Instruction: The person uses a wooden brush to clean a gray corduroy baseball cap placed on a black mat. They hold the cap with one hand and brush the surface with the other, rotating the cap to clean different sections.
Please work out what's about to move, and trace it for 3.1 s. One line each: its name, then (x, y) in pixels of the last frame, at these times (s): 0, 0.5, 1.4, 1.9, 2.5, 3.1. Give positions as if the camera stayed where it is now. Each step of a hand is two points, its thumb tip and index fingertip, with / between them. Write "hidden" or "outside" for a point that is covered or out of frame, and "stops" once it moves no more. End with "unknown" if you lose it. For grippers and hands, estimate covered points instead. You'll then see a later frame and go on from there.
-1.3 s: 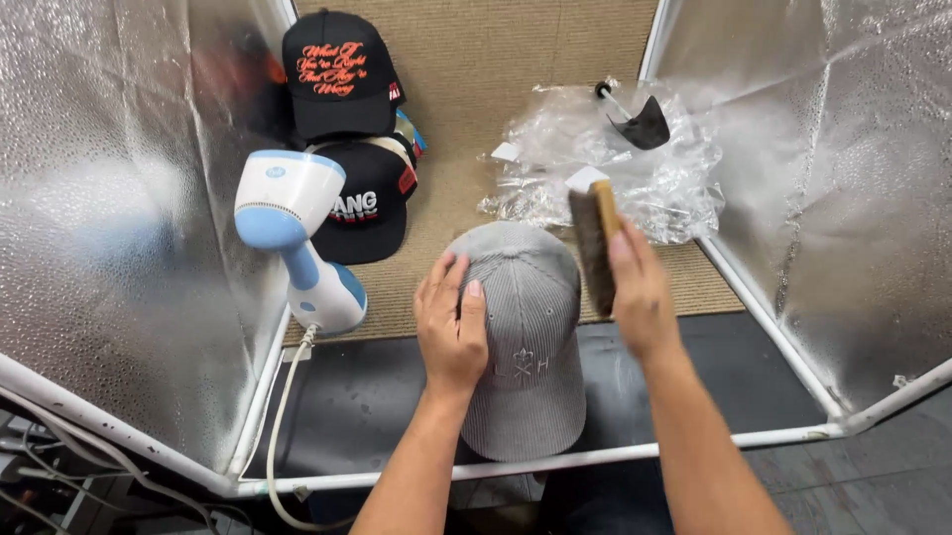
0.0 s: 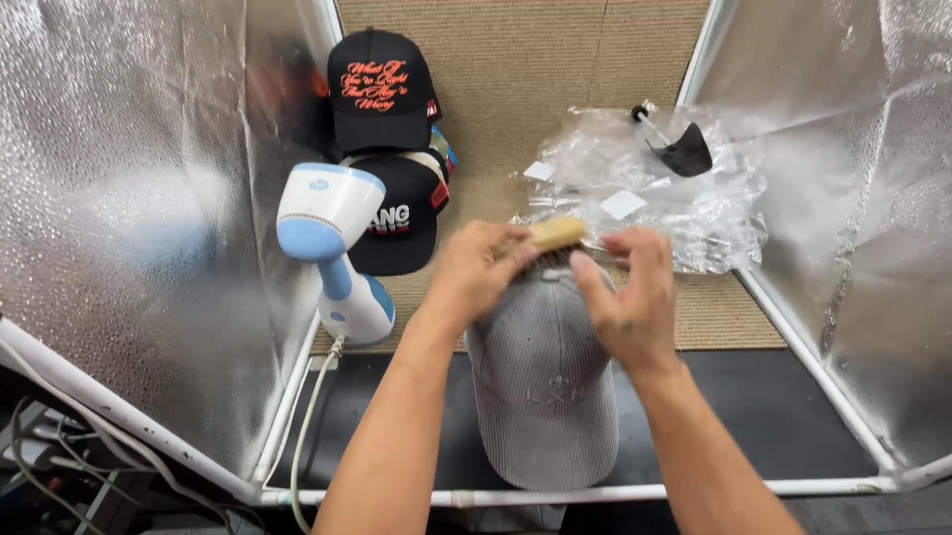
wooden bristle brush: (544, 241) (556, 245) (469, 271) (475, 265) (483, 257) (468, 266)
left hand: (535, 248)/(530, 234) (544, 249)/(540, 237) (473, 262)/(461, 263) (465, 272)/(458, 272) (479, 255)/(470, 256) (458, 263)/(449, 267)
right hand: (575, 262)/(607, 241) (530, 362)/(552, 307) stops

